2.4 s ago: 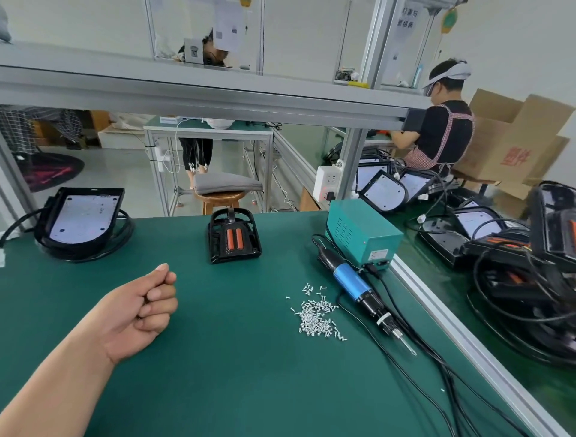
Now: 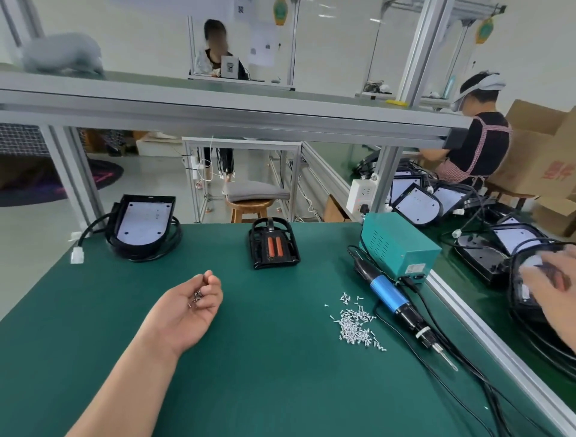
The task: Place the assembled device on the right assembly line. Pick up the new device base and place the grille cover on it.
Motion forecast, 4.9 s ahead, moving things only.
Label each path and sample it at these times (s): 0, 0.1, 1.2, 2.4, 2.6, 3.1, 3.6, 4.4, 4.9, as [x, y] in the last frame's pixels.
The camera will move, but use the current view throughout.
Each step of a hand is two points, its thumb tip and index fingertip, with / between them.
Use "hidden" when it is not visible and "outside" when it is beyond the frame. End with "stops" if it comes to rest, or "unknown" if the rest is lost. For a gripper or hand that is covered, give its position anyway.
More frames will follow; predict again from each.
black device base with white LED board and cable: [144, 223] [144, 223] [144, 223] [151, 216] [174, 210] [241, 220] [275, 303] [260, 305] [250, 332]
left hand: [208, 279]/[210, 274] [208, 279]/[209, 275] [197, 270]/[203, 276] [168, 269]/[175, 275] [169, 269]/[175, 276] [177, 269]/[189, 269] [186, 263]/[200, 266] [220, 267]/[203, 294] [228, 301]/[217, 315]
right hand: [459, 226]/[470, 216] [472, 269]/[483, 264] [268, 260]/[263, 261] [176, 232]/[173, 236] [193, 230]/[189, 236] [254, 255]/[244, 261] [264, 356]/[265, 345] [247, 337]/[242, 343] [256, 331]/[261, 349]

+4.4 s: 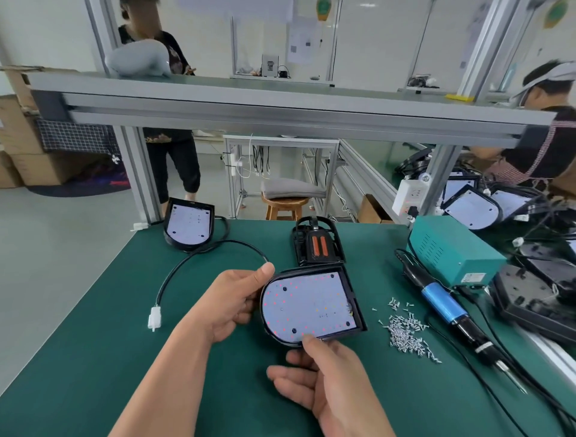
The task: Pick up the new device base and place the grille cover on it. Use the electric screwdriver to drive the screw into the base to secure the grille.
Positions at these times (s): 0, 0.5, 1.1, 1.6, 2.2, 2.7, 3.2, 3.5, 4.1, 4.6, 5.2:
black device base with white LED board and cable: [311, 305] [299, 330] [318, 349] [316, 345] [318, 355] [316, 352] [328, 359] stops
black grille cover with two orange strips: [318, 241] [318, 241] [311, 239] [312, 236] [323, 328] [323, 346] [333, 358] stops
blue and black electric screwdriver: [443, 304] [443, 304] [443, 304] [443, 304] [443, 304] [443, 304] [443, 304] [439, 296] [441, 295] [472, 260] [453, 244]
left hand: [274, 265]/[256, 290] [279, 299]/[266, 311] [290, 310]/[286, 315] [291, 308]/[270, 319] [286, 308]/[270, 318] [295, 314]/[281, 324] [299, 330]/[287, 332] [300, 303]/[291, 324] [267, 286]/[267, 270] [269, 268]/[277, 274] [294, 294]/[305, 293]
right hand: [299, 336]/[293, 341] [315, 332]/[321, 351] [303, 248]/[326, 239] [319, 250]/[327, 229] [361, 351]/[338, 310] [355, 368]/[335, 338] [375, 323]/[363, 301] [423, 292]/[436, 281] [438, 301]/[458, 308] [464, 251]/[452, 258] [440, 224]/[440, 230]

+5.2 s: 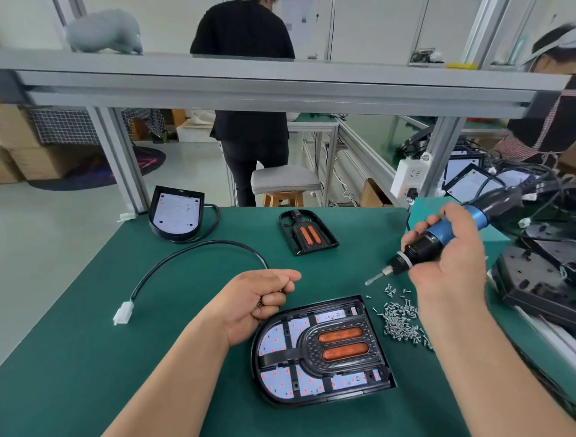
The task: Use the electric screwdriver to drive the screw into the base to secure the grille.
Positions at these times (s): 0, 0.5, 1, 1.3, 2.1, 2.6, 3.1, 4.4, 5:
blue and black electric screwdriver: [453, 226] [377, 227] [376, 227] [376, 229] [375, 231] [379, 237] [386, 236] [373, 255] [343, 268]
left hand: [283, 283]/[296, 281] [290, 284]/[296, 283] [293, 290]/[300, 285] [294, 290]/[300, 285] [294, 292]/[299, 285] [293, 285]/[301, 284] [284, 314]/[284, 319] [292, 313]/[294, 316] [295, 312]/[297, 314]
right hand: [438, 204]/[438, 211] [363, 203]/[364, 212] [359, 204]/[363, 212] [359, 206]/[361, 213] [356, 212]/[360, 219] [360, 218]/[362, 225] [367, 215]/[369, 220] [346, 243]/[356, 227] [311, 262]/[320, 254]

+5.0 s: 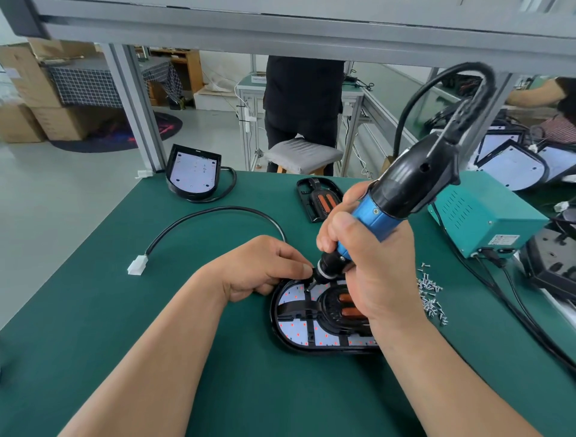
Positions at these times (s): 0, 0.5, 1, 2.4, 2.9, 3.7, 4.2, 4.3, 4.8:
black device base with white LED board and cable: [328, 315] [329, 315] [340, 313] [350, 321] stops
black grille cover with two orange strips: [335, 309] [336, 309] [345, 308] [355, 318] stops
blue and black electric screwdriver: [372, 221] [378, 219] [477, 188] [460, 219] [449, 217] [441, 212] [465, 214] [481, 211] [510, 212]
left hand: [310, 274]/[311, 276] [311, 275]/[310, 278] [309, 275]/[308, 279] [324, 253]/[332, 251] [333, 263]/[340, 259] [336, 267]/[341, 259] [332, 251]/[337, 259] [336, 253]/[334, 262] [342, 270]/[335, 276]
right hand: [333, 220]/[346, 210] [342, 219]/[348, 192] [443, 174]/[450, 155] [453, 192]/[450, 195] [441, 191]/[437, 195] [431, 191]/[427, 196] [467, 191]/[449, 194] [476, 188]/[464, 191] [491, 194]/[484, 184]

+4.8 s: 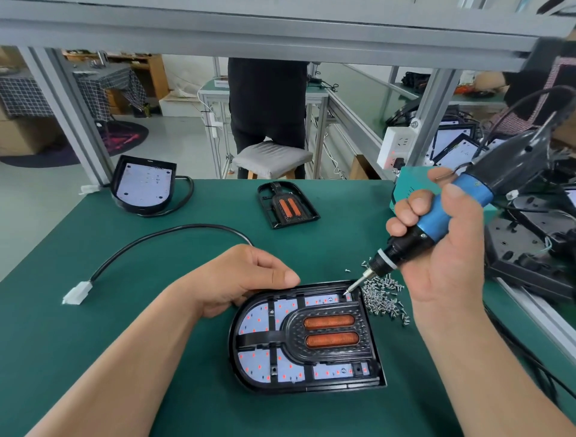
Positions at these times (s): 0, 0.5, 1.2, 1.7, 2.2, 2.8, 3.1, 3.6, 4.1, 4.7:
black grille cover with two orange strips: [310, 333] [310, 327] [313, 325] [315, 323] [315, 324] [318, 339] stops
blue and black electric screwdriver: [454, 207] [438, 211] [420, 214] [397, 206] [422, 207] [424, 216] [419, 220] stops
handful of small silver screws: hidden hidden hidden hidden hidden [249, 265] [256, 269] stops
left hand: [297, 280]/[294, 285] [295, 296]/[299, 291] [295, 293]/[294, 294] [296, 295]/[295, 299] [299, 294]/[297, 296] [262, 259]/[276, 253] [269, 259]/[275, 256] [270, 250]/[283, 257] [274, 257]/[277, 259] [275, 259]/[283, 260]
right hand: [436, 191]/[428, 181] [413, 196]/[411, 178] [389, 201]/[392, 181] [365, 199]/[371, 186] [397, 196]/[393, 177] [414, 194]/[408, 192] [409, 196]/[404, 195] stops

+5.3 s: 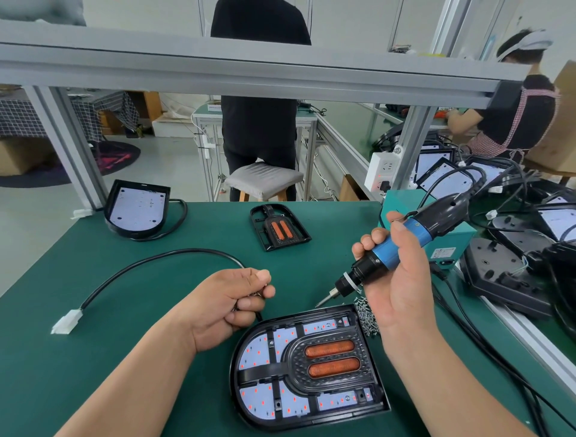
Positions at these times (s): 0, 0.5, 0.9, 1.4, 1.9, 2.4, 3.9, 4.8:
blue and black electric screwdriver: [400, 244] [401, 243] [402, 242] [397, 242] [364, 246] [370, 247] [380, 238] [381, 248]
left hand: [270, 278]/[263, 284] [268, 276]/[263, 283] [262, 263]/[261, 281] [267, 274]/[276, 283] [277, 285]/[280, 287] [273, 296]/[283, 290] [276, 300]/[285, 292] [270, 289]/[283, 280]
right hand: [389, 224]/[387, 218] [390, 223]/[388, 219] [393, 222]/[387, 218] [389, 219]/[381, 217] [367, 225]/[349, 227] [379, 229]/[358, 233] [379, 228]/[374, 220] [370, 232]/[370, 226]

